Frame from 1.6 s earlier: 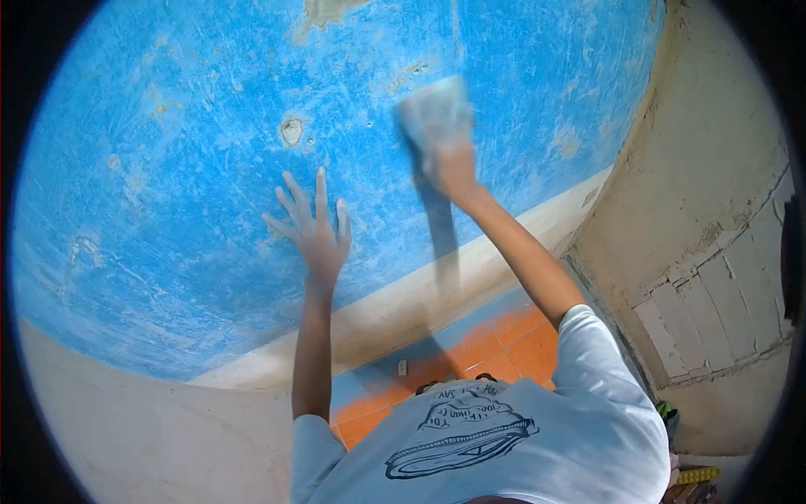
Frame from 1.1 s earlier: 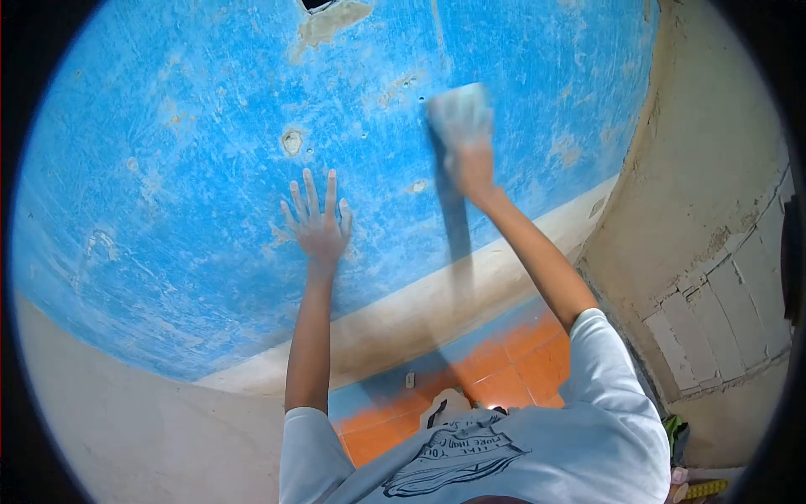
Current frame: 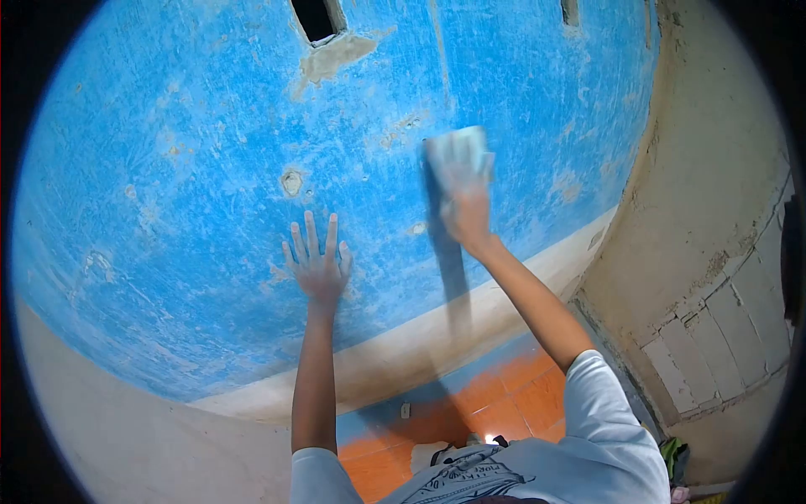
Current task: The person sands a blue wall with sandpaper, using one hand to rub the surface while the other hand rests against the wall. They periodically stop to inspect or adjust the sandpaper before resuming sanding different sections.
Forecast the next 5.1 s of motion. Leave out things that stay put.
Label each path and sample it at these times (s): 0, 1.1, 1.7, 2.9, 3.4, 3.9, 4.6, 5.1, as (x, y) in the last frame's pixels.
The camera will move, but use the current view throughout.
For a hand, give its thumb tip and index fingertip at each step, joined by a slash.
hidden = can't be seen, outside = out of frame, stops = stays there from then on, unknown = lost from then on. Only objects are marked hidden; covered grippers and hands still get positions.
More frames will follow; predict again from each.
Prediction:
folded sheet of sandpaper: (457, 156) (459, 150) (410, 153) (443, 136) (426, 138) (423, 149) (433, 141) (438, 128)
right hand: (451, 189)/(432, 150) (443, 200)/(421, 155) (418, 187)/(388, 156) (440, 171)/(415, 129) (425, 179)/(393, 142) (432, 174)/(396, 145) (431, 184)/(402, 155) (439, 163)/(409, 126)

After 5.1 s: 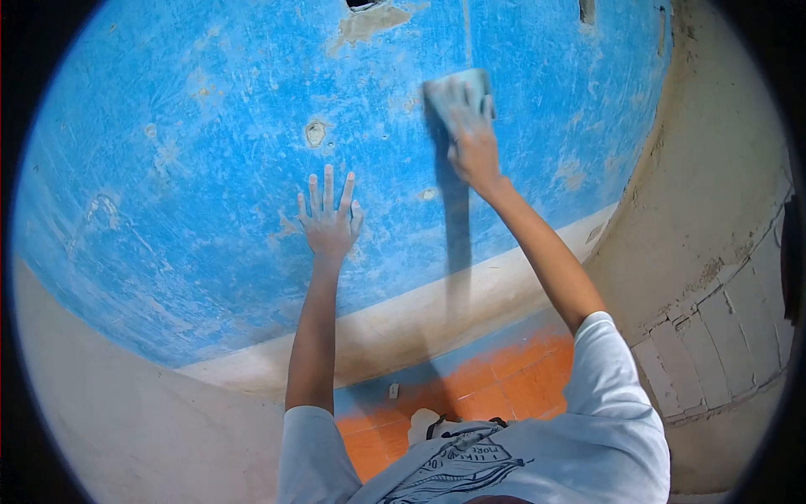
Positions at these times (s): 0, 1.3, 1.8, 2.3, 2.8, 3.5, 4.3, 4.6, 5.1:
folded sheet of sandpaper: (458, 98) (449, 106) (370, 122) (293, 187) (291, 265) (272, 323) (325, 349) (372, 347) (305, 359)
left hand: (352, 201)/(352, 174) (334, 234)/(332, 204) (283, 259)/(274, 236) (276, 266)/(268, 242) (262, 290)/(252, 267) (270, 341)/(266, 321) (308, 342)/(320, 337) (370, 346)/(377, 338) (304, 362)/(314, 358)
right hand: (455, 132)/(432, 93) (427, 132)/(425, 88) (351, 164)/(322, 126) (307, 206)/(276, 182) (309, 267)/(289, 249) (276, 336)/(277, 317) (347, 347)/(342, 353) (395, 337)/(392, 339) (370, 317)/(364, 319)

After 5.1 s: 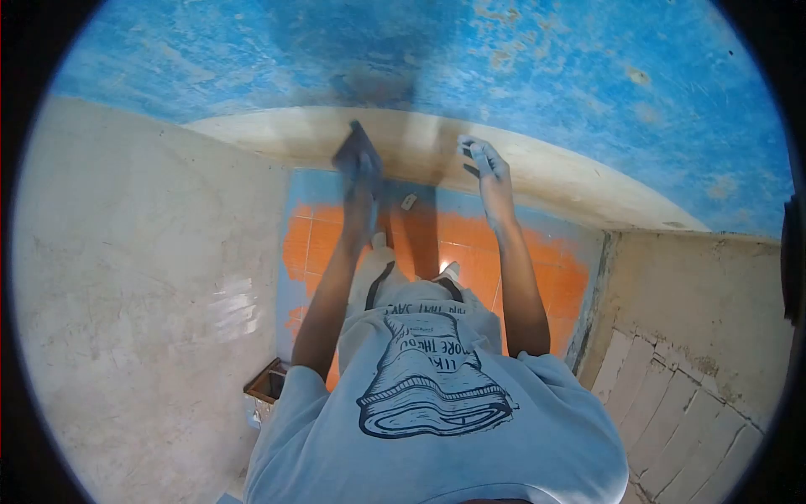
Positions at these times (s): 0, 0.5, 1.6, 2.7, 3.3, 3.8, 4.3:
folded sheet of sandpaper: (356, 154) (284, 50) (224, 76) (338, 79) (291, 58) (371, 70) (298, 75)
left hand: (355, 158)/(369, 157) (304, 41)/(275, 30) (247, 72)/(239, 69) (359, 83)/(337, 62) (320, 44)/(294, 49) (396, 66)/(373, 58) (321, 67)/(305, 66)
right hand: (474, 144)/(460, 139) (466, 85)/(479, 65) (343, 51)/(404, 44) (436, 71)/(484, 70) (546, 97)/(582, 101) (549, 105)/(580, 100) (486, 83)/(528, 74)

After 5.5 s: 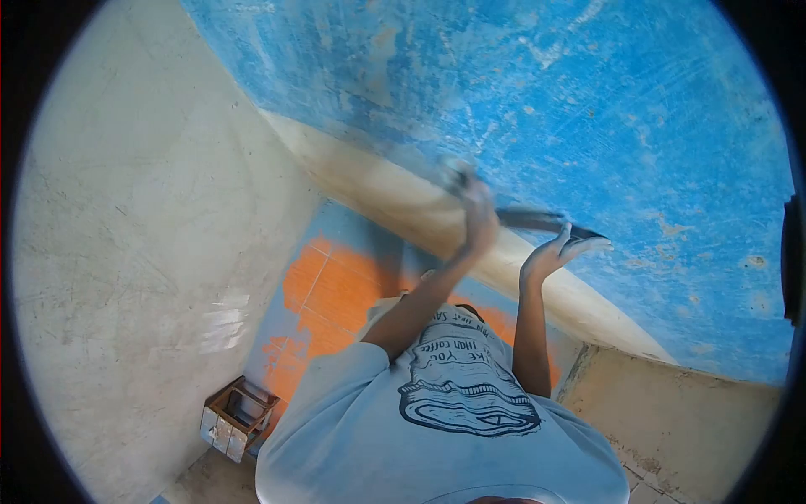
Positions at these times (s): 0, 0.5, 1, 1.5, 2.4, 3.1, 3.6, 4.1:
folded sheet of sandpaper: (458, 178) (476, 183) (491, 187) (515, 200) (546, 217) (576, 249) (561, 230) (498, 193)
left hand: (478, 183)/(455, 163) (493, 184)/(466, 163) (505, 194)/(483, 167) (519, 208)/(503, 182) (567, 230)/(546, 207) (586, 254)/(573, 231) (581, 240)/(560, 213) (530, 215)/(515, 194)
right hand: (573, 226)/(607, 239) (569, 226)/(605, 239) (558, 227)/(603, 237) (562, 236)/(602, 236) (632, 291)/(651, 296) (642, 321)/(654, 312) (641, 303)/(651, 301) (622, 281)/(634, 284)

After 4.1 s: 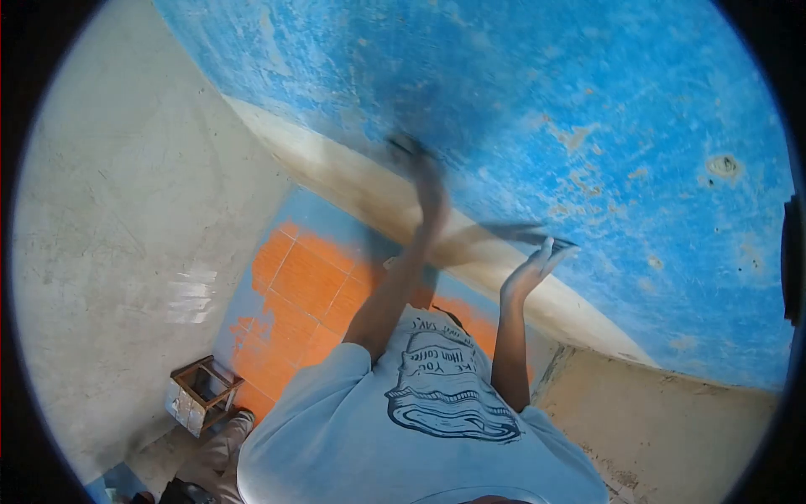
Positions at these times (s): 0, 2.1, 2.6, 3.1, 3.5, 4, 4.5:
folded sheet of sandpaper: (405, 150) (409, 156) (436, 173) (398, 145) (413, 143) (443, 162) (472, 181)
left hand: (441, 171)/(426, 151) (421, 160)/(409, 145) (464, 191)/(457, 173) (448, 170)/(432, 154) (454, 154)/(431, 139) unknown
right hand: (550, 239)/(576, 249) (563, 237)/(579, 252) (563, 245)/(580, 252) (565, 255)/(579, 254) (582, 268)/(600, 270) (597, 283)/(616, 279) (598, 277)/(618, 282)

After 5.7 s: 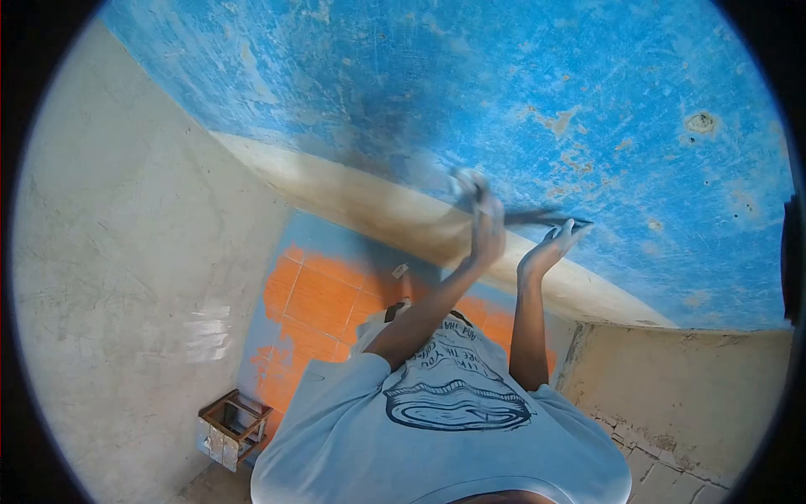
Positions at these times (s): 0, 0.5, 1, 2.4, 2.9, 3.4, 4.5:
folded sheet of sandpaper: (467, 188) (445, 175) (381, 153) (395, 155) (417, 170) (429, 173) (542, 227)
left hand: (480, 188)/(458, 167) (469, 183)/(448, 162) (436, 168)/(416, 156) (425, 160)/(404, 149) (450, 178)/(422, 164) (460, 177)/(435, 164) (552, 233)/(530, 215)
right hand: (572, 221)/(591, 226) (570, 217)/(590, 224) (563, 218)/(591, 222) (563, 223)/(590, 223) (560, 222)/(588, 222) (563, 240)/(586, 226) (644, 293)/(658, 279)

